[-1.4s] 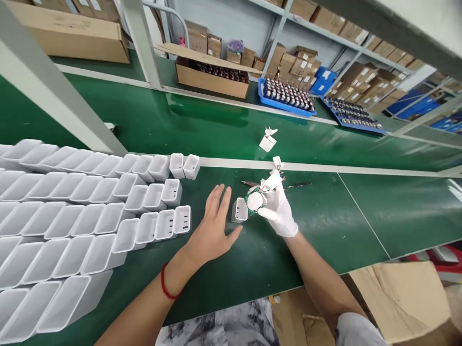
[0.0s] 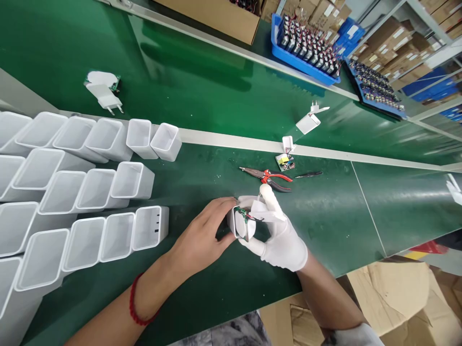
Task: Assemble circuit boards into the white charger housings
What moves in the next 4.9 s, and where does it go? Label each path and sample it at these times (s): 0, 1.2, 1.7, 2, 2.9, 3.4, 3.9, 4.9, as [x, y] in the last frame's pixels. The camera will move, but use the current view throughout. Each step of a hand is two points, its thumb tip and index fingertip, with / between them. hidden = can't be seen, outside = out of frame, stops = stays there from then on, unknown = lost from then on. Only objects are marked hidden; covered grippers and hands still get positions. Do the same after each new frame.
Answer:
circuit board with white plug cap: [244, 223] [233, 213] hidden hidden hidden hidden hidden hidden
white charger housing: [237, 221] [228, 221] [253, 204] [237, 214] hidden hidden [366, 147] [366, 147]
circuit board with white plug cap: [103, 82] [103, 82] [103, 82] [103, 82] [103, 82] [181, 49] hidden [260, 218]
white charger housing: [150, 227] [150, 227] [150, 227] [150, 227] [150, 227] [150, 227] [150, 227] [222, 217]
left hand: [231, 226]/[239, 205] [228, 222]/[232, 210] [229, 217]/[219, 192] [222, 209]/[218, 191] [221, 217]/[227, 207] [222, 220]/[230, 213] [215, 223]/[223, 211] [231, 229]/[221, 202]
right hand: [243, 240]/[266, 187] [241, 235]/[234, 222] [263, 214]/[257, 203] [252, 219]/[244, 205] unknown

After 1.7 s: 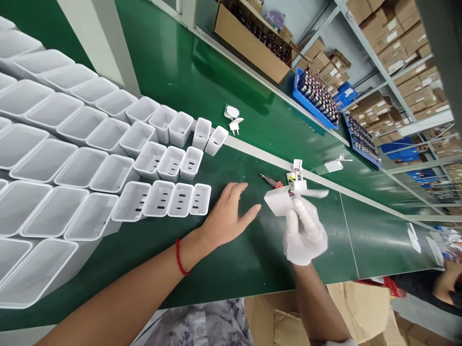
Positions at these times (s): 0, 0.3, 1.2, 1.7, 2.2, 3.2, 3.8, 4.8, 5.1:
white charger housing: [279, 201] [262, 207] hidden hidden [366, 174] stops
circuit board with white plug cap: [231, 112] [231, 112] [231, 112] [285, 100] [324, 118] [287, 208] [282, 216] [254, 222] [254, 223]
white charger housing: [200, 199] [200, 199] [200, 199] [200, 199] [200, 199] [248, 208] [254, 210] [256, 218] [255, 219]
left hand: [257, 208]/[251, 187] [251, 201]/[248, 187] [246, 208]/[252, 201] [246, 211]/[252, 207] [245, 210]/[251, 203] [253, 220]/[250, 196] [261, 223]/[265, 197] [260, 226]/[268, 208] [258, 225]/[268, 208]
right hand: [280, 213]/[284, 200] [268, 216]/[268, 202] unknown

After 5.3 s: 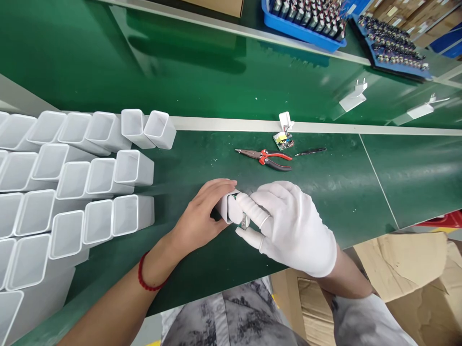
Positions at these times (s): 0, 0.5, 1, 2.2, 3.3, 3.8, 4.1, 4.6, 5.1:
circuit board with white plug cap: [236, 209] [236, 209] [222, 204] hidden hidden hidden hidden hidden hidden
white charger housing: [227, 208] [227, 208] [222, 205] [237, 184] [264, 178] [280, 161] [270, 131] [257, 93] [257, 93]
left hand: [233, 210]/[238, 193] [234, 213]/[239, 194] [238, 216]/[224, 185] [213, 184]/[216, 170] [191, 176]/[207, 189] [202, 184]/[213, 194] [203, 188]/[212, 182] [209, 190]/[215, 181] [204, 184]/[207, 169]
right hand: [242, 219]/[241, 200] [238, 220]/[237, 201] [222, 212]/[214, 186] [229, 205]/[226, 186] [252, 190]/[250, 176] [263, 159]/[253, 148] unknown

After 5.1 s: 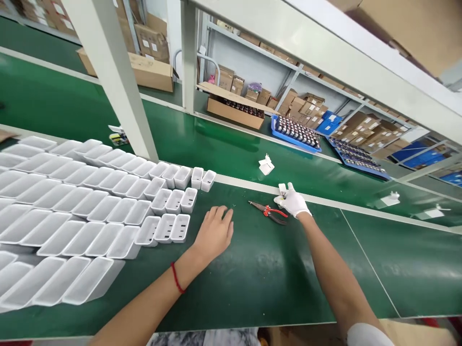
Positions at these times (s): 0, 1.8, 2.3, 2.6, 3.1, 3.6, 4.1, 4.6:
circuit board with white plug cap: [282, 199] [247, 220] stops
white charger housing: [208, 180] [240, 232] stops
left hand: [228, 220]/[230, 210] [235, 237]/[244, 215] stops
right hand: [276, 199]/[286, 185] [248, 241]/[260, 203] [249, 243]/[264, 206] unknown

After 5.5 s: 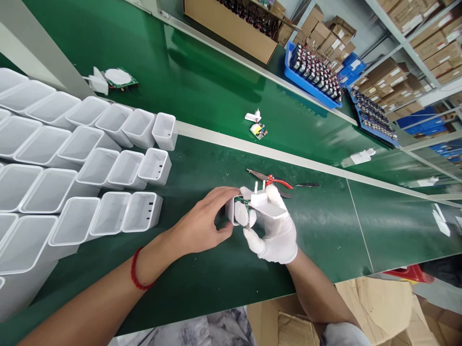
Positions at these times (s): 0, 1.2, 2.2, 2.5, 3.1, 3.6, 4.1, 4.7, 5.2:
circuit board with white plug cap: [243, 212] [239, 210] [237, 210] [236, 212] [232, 215] [245, 221] [259, 226] [254, 225] [250, 224]
white charger housing: [233, 210] [234, 211] [233, 211] [231, 213] [229, 216] [240, 221] [243, 221] [241, 223] [239, 221]
circuit board with white plug cap: [258, 131] [258, 131] [292, 175] stops
circuit board with white plug cap: [118, 78] [118, 78] [118, 78] [118, 78] [222, 166] [229, 167] stops
left hand: [227, 220]/[242, 195] [228, 219]/[240, 194] [227, 224]/[237, 198] [225, 227]/[238, 200] [227, 229]/[232, 196] [233, 229]/[245, 204] [237, 229]/[246, 202] [233, 229]/[248, 205] [233, 228]/[245, 204]
right hand: [244, 231]/[255, 190] [250, 220]/[277, 174] [285, 169]/[293, 157] [244, 128]/[232, 108] [233, 180]/[223, 151] [250, 220]/[245, 199] [273, 211]/[263, 202] unknown

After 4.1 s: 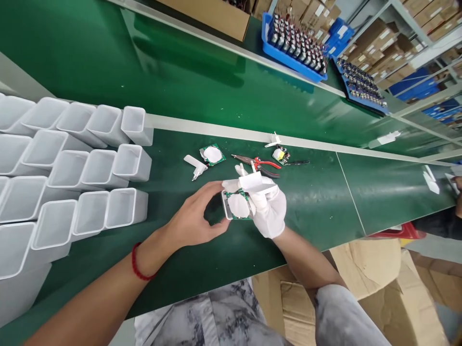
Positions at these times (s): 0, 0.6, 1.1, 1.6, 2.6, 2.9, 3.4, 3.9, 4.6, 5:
circuit board with white plug cap: [240, 205] [236, 205] [232, 205] [233, 205] [232, 206] [233, 204] [224, 200] [224, 202] [224, 201] [228, 200]
white charger housing: [230, 205] [227, 206] [226, 205] [225, 204] [225, 205] [228, 204] [220, 200] [223, 203] [224, 202] [227, 201]
left hand: [225, 213]/[229, 186] [222, 213]/[231, 188] [221, 213]/[228, 188] [222, 213]/[230, 187] [220, 212]/[228, 187] [221, 212]/[229, 188] [223, 208]/[221, 188] [228, 210]/[225, 196] [228, 207]/[223, 200] [221, 205]/[222, 201]

